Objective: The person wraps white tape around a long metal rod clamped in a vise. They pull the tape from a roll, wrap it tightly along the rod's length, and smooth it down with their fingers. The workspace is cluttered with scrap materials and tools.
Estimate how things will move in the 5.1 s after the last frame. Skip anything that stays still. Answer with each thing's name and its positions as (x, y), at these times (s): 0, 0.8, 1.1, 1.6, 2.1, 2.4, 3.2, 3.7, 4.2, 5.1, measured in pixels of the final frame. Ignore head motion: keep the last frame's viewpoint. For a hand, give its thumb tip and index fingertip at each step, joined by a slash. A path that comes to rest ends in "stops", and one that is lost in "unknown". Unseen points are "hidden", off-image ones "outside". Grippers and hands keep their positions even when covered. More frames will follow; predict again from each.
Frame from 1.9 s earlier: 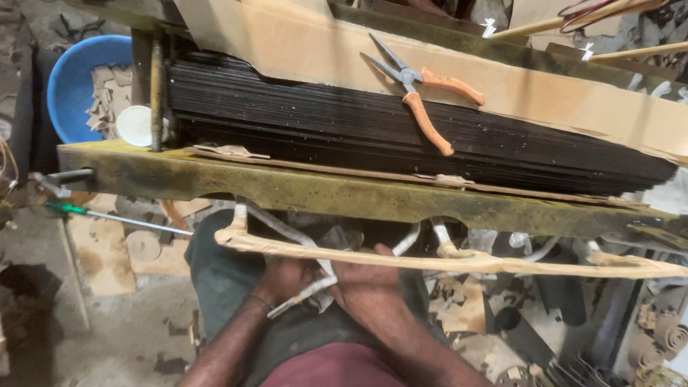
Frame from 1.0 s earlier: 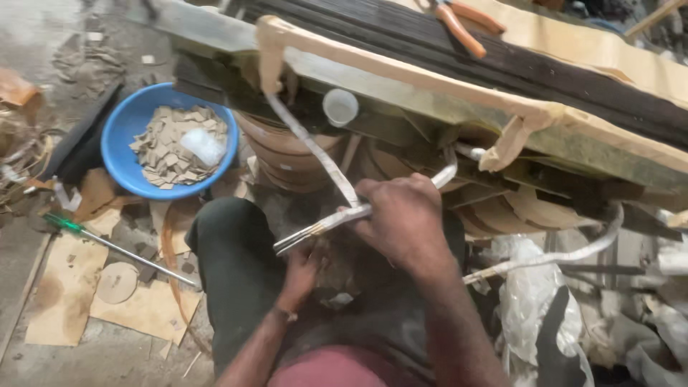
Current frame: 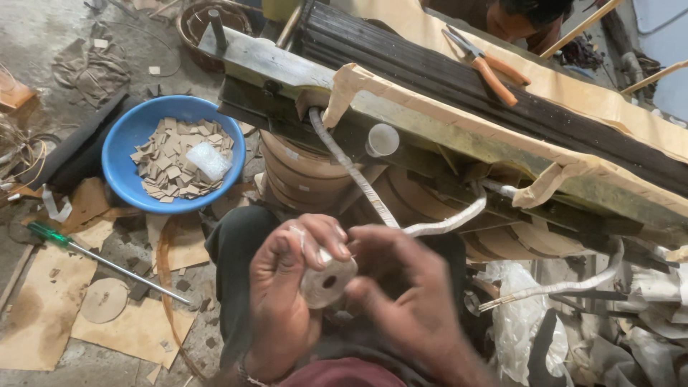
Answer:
roll of white tape: (327, 275) (320, 234) (352, 213) (361, 204) (364, 203) (344, 223) hidden hidden hidden hidden
small translucent plastic cup: (382, 140) (382, 134) (379, 130) (369, 130) (366, 123) (350, 116) stops
left hand: (289, 237)/(315, 263) (307, 197)/(319, 217) (336, 177)/(349, 194) (343, 168)/(355, 183) (345, 167)/(357, 181) (328, 193)/(337, 196) (234, 209)/(245, 217) (246, 209)/(257, 216) (245, 206)/(255, 213) (250, 202)/(260, 210)
right hand: (344, 286)/(356, 233) (380, 150)/(392, 153) (383, 151)/(398, 156) (372, 153)/(375, 148) (373, 157)/(390, 145) (370, 169)/(374, 130) (362, 161)/(357, 123) (376, 134)/(375, 97) (384, 172)/(405, 87) (301, 170)/(360, 115)

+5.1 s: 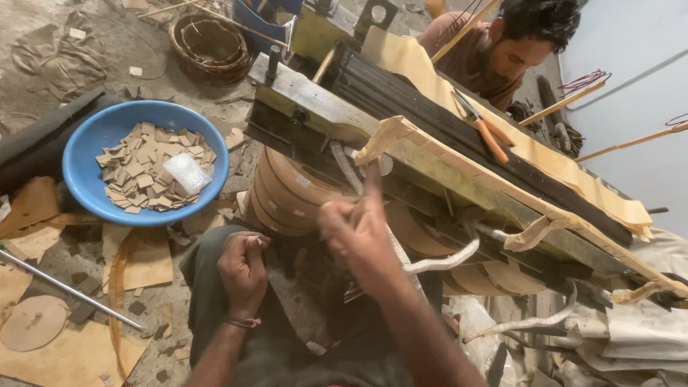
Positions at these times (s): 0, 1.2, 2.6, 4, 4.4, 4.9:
roll of white tape: hidden (285, 270) (432, 113) (396, 179) (396, 191) (389, 203)
left hand: (255, 234)/(261, 242) (251, 235)/(273, 255) (344, 121)/(355, 96) (346, 160)/(346, 156) (356, 177)/(355, 171) (356, 171)/(350, 163)
right hand: (329, 211)/(381, 162) (342, 243)/(351, 186) (439, 124)/(455, 105) (401, 189)/(419, 163) (393, 194)/(396, 170) (392, 205)/(394, 189)

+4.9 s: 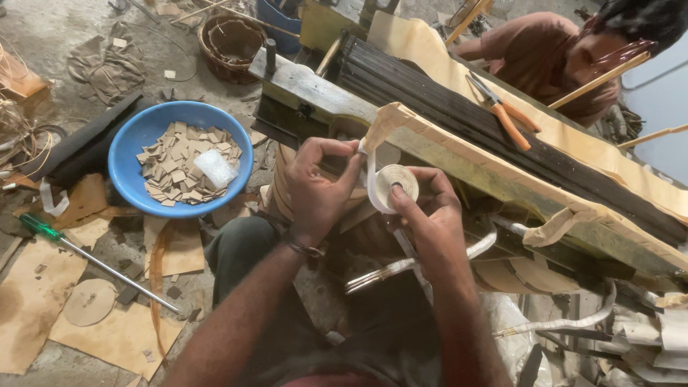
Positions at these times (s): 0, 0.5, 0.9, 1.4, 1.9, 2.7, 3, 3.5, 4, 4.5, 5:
roll of white tape: (393, 188) (354, 171) (333, 159) (357, 103) (371, 126) (391, 160) (391, 168) (364, 158) (359, 97) (384, 97) (415, 143)
left hand: (359, 156)/(352, 148) (344, 169)/(351, 145) (336, 153)/(330, 156) (376, 81)/(357, 95) (420, 93)/(400, 91) (357, 154)/(372, 132) (366, 149)/(377, 130) (368, 146)/(358, 152) (370, 62)/(346, 91) (420, 65)/(379, 76) (383, 147)/(384, 125)
right hand: (395, 190)/(399, 174) (357, 171)/(371, 164) (348, 178)/(352, 174) (423, 128)/(423, 101) (398, 125)/(426, 91) (398, 145)/(393, 134) (396, 155)/(391, 142) (381, 185)/(378, 158) (417, 115)/(404, 99) (397, 109)/(409, 77) (419, 141)/(415, 132)

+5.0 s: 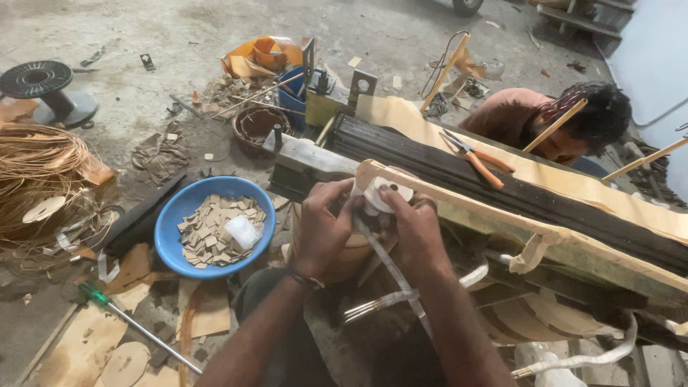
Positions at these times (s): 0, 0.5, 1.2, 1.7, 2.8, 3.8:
roll of white tape: (385, 195) (378, 192) (340, 189) (331, 153) (392, 174) (385, 188)
left hand: (356, 200)/(354, 182) (355, 186)/(358, 176) (349, 183)/(336, 190) (329, 139)/(319, 157) (358, 177)/(353, 167) (359, 179)/(357, 166)
right hand: (386, 193)/(385, 186) (385, 180)/(373, 174) (365, 210)/(353, 203) (389, 173)/(382, 154) (392, 183)/(407, 158) (395, 174)/(382, 183)

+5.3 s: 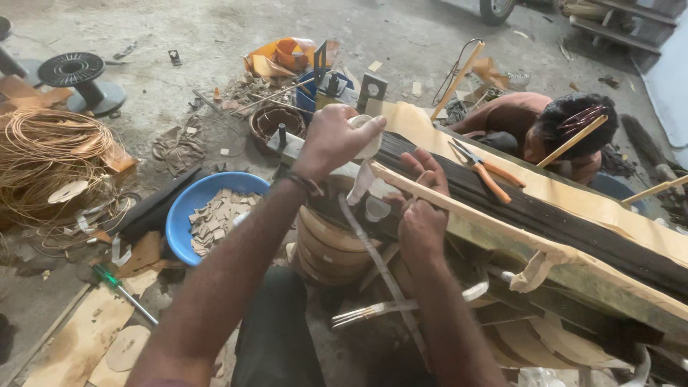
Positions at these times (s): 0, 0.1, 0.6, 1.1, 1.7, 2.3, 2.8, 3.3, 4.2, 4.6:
roll of white tape: (365, 135) (371, 137) (398, 158) (399, 183) (380, 206) (354, 204) (358, 144) (382, 121) hidden hidden
left hand: (383, 122)/(363, 130) (392, 128)/(375, 136) (422, 153)/(404, 151) (365, 152)/(365, 153) (369, 177)/(365, 159) (368, 215)/(339, 206) (375, 132)/(352, 138) (393, 117)/(368, 113) (396, 163)/(368, 149) (367, 161)/(361, 166)
right hand: (434, 171)/(420, 152) (434, 164)/(427, 142) (407, 166)/(424, 141) (398, 191)/(417, 162) (391, 185)/(375, 201) (378, 208)/(344, 195) (419, 202)/(409, 182) (409, 170)/(418, 142) (382, 168)/(394, 139) (364, 194)/(378, 160)

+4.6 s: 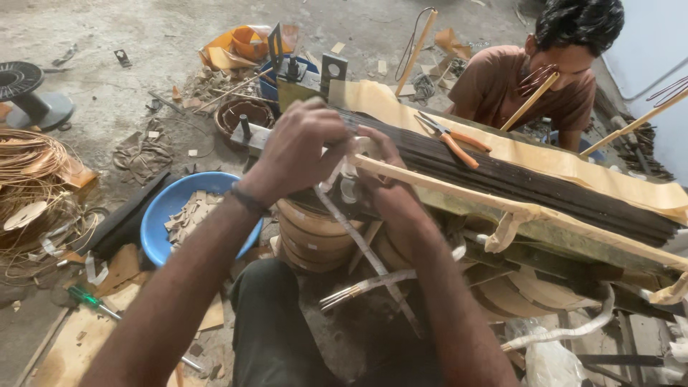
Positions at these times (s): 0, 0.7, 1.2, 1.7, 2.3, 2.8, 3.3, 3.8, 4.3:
roll of white tape: hidden (353, 185) (344, 188) (343, 133) (359, 158) (371, 176) (358, 183) (340, 192) (367, 117)
left hand: (352, 136)/(346, 142) (349, 156)/(352, 151) (349, 182)/(328, 171) (360, 132)/(331, 131) (392, 119)/(370, 125) (352, 169)/(358, 159) (348, 156)/(355, 157) (357, 218)/(327, 200) (388, 117)/(356, 110)
right hand: (353, 170)/(362, 134) (363, 169)/(349, 184) (367, 194)/(345, 184) (403, 197)/(396, 183) (380, 143)/(388, 111) (371, 180)/(377, 153) (366, 166)/(350, 168) (358, 192)/(331, 185) (420, 182)/(401, 161)

